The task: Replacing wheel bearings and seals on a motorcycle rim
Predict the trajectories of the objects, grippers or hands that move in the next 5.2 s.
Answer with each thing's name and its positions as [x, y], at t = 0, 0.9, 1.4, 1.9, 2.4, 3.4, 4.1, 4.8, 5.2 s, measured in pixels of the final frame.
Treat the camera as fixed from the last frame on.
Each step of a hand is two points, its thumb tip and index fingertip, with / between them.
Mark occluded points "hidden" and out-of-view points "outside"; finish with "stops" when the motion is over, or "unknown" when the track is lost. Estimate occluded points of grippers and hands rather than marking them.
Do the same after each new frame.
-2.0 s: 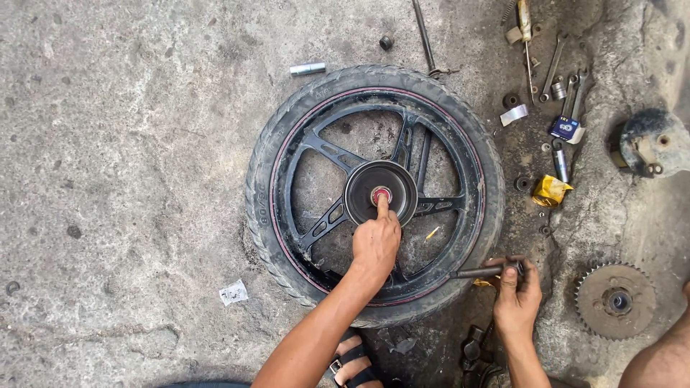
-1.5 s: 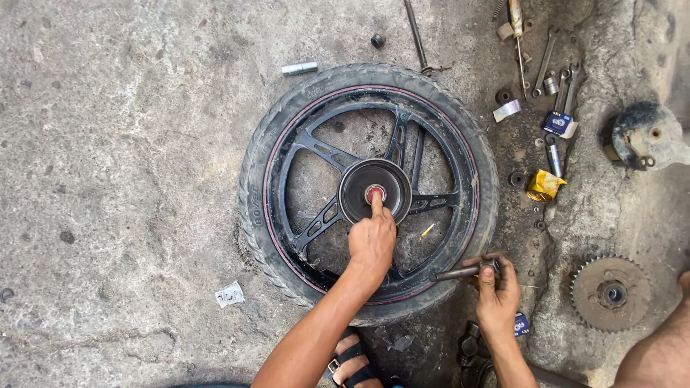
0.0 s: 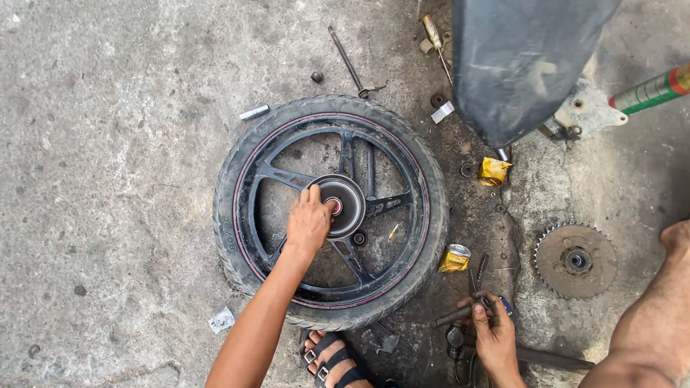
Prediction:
red-sealed bearing: [334, 206] [331, 208] [381, 305] [431, 274] stops
dark steel punch: [458, 315] [443, 324] [425, 341] stops
motorcycle wheel with tire: [331, 211] [331, 211] [331, 211] [331, 211] [331, 211] [313, 205] [320, 200] [327, 193] [328, 200]
large metal scissors: [478, 295] [478, 295] [478, 295] [478, 295] [486, 311] [472, 320] [459, 321] [476, 332] [504, 320]
left hand: [329, 212]/[329, 206] [331, 215]/[326, 205] [388, 320]/[386, 306] [415, 300]/[414, 292] [354, 279]/[348, 276] [344, 341]/[353, 278] [345, 343]/[354, 273] [362, 316]/[366, 270] [321, 286]/[326, 252]
right hand: [476, 306]/[473, 296] [451, 315]/[448, 307] [427, 333]/[432, 317] [513, 328]/[514, 319] [472, 302]/[484, 291] [430, 326]/[430, 313] [456, 340]/[459, 314] [463, 346]/[468, 325] [496, 331]/[498, 311]

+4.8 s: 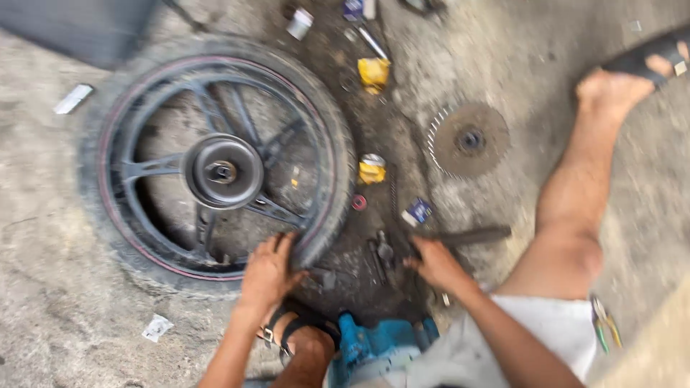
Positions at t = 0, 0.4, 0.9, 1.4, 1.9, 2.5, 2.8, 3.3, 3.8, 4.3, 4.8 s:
large metal scissors: [415, 248] [436, 228] [418, 233] [415, 232] [419, 229] [419, 229] [419, 229] [419, 229] [428, 235] [418, 244] [423, 239]
cut yellow drink can: [372, 169] [372, 169] [372, 169] [372, 169] [372, 169] [381, 160] [390, 155] [344, 252] [314, 250] [376, 174] [391, 146]
left hand: [304, 277]/[292, 232] [246, 268]/[240, 232] [209, 207]/[202, 201] [211, 188]/[213, 183] [214, 186]/[214, 179] [315, 284]/[293, 241] [317, 281]/[296, 235] [355, 288]/[342, 227] [330, 273]/[304, 232] [370, 210]/[351, 162] [343, 135]/[335, 121]
right hand: [408, 265]/[410, 242] [433, 240]/[432, 221] [428, 255]/[433, 244] [431, 268]/[427, 257] [370, 262]/[370, 246] [390, 165]/[392, 148] [401, 164]/[403, 152] [362, 257]/[349, 245] [446, 264]/[442, 246] [427, 274]/[436, 250] [424, 266]/[435, 260]

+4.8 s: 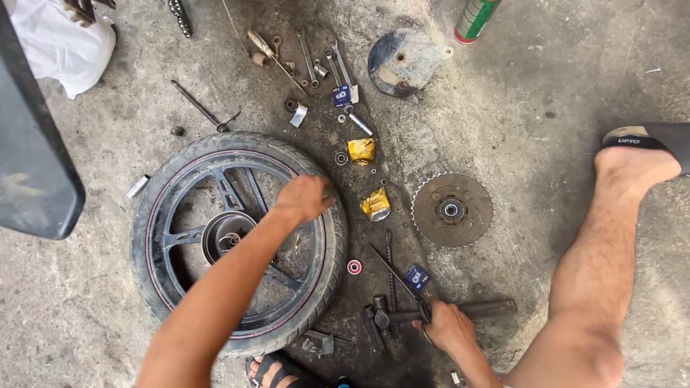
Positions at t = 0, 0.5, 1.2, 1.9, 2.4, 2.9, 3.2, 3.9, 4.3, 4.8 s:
large metal scissors: [417, 299] [420, 315] [397, 292] [358, 310] [413, 297] [408, 369] [389, 360] [378, 351] [396, 338] [414, 310]
silver aluminum strip: [299, 114] [300, 124] [257, 266] [274, 322] [289, 317] [307, 303] [345, 305] [366, 312] [362, 282] [349, 245]
left hand: [327, 199]/[323, 185] [292, 122]/[298, 116] [258, 266]/[260, 260] [266, 318]/[260, 300] [293, 316]/[293, 305] [316, 304]/[317, 295] [345, 309]/[336, 292] [370, 315]/[362, 297] [365, 286]/[361, 271] [312, 279]/[310, 262]
right hand: [419, 327]/[431, 322] [432, 354]/[439, 336] [400, 318]/[397, 300] [302, 325]/[302, 297] [436, 343]/[443, 336] outside/[419, 369] [391, 387]/[404, 373] [381, 374]/[389, 363] [398, 364]/[409, 376] [426, 335]/[436, 333]

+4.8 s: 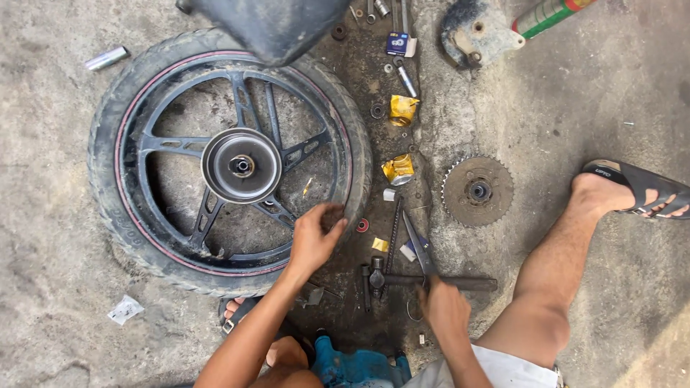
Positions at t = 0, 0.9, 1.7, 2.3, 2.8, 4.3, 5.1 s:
large metal scissors: [425, 264] [368, 259] stops
small yellow aluminum shim: [379, 245] [284, 193] [223, 173] [226, 171] [225, 174] hidden hidden
left hand: [343, 222]/[340, 206] [229, 174]/[236, 170] [225, 168]/[230, 177] [225, 165]/[226, 177] [222, 167]/[226, 176] [232, 177]/[232, 180] [226, 174]/[220, 180]
right hand: [421, 288]/[431, 288] [301, 200]/[301, 192] [247, 170]/[244, 168] [247, 173]/[254, 170] [248, 173]/[253, 174] [245, 161]/[242, 156] [242, 167]/[240, 164]

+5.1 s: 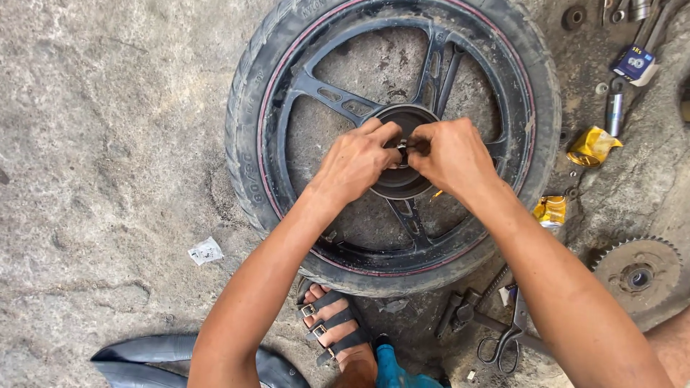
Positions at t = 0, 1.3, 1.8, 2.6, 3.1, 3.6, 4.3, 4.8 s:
red-sealed bearing: hidden hidden [456, 208] [416, 163] [413, 161] [411, 157] stops
left hand: [399, 161]/[387, 163] [401, 165]/[403, 163] [402, 169]/[398, 170] [397, 167]/[398, 167] [393, 168]/[397, 166] [397, 166]/[404, 156] stops
right hand: [415, 156]/[412, 150] [470, 274]/[487, 251] [450, 226]/[471, 201] [413, 178]/[416, 161] [411, 179]/[413, 160] [412, 174]/[413, 164] [422, 170]/[415, 165] [418, 169]/[415, 159]

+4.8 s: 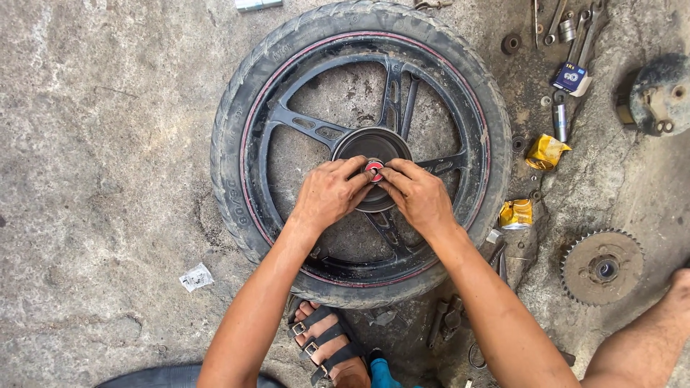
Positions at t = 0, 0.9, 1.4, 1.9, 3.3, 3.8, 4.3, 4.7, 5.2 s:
dark steel punch: [437, 323] [437, 323] [437, 323] [437, 323] [437, 323] [437, 323] [437, 323] [437, 323] [432, 302]
left hand: [369, 182]/[371, 175] [366, 186]/[372, 174] [367, 184]/[368, 176] [368, 183]/[368, 176] [360, 187]/[361, 154] [361, 187]/[361, 151] [363, 189]/[356, 151] [419, 300]/[422, 295] [422, 329]/[421, 325]
right hand: [386, 182]/[381, 173] [375, 179]/[379, 182] [374, 182]/[378, 178] [377, 183]/[377, 183] [383, 177]/[382, 167] [377, 170]/[382, 146] [477, 300]/[486, 290] [469, 328]/[473, 316] [488, 332]/[497, 317]

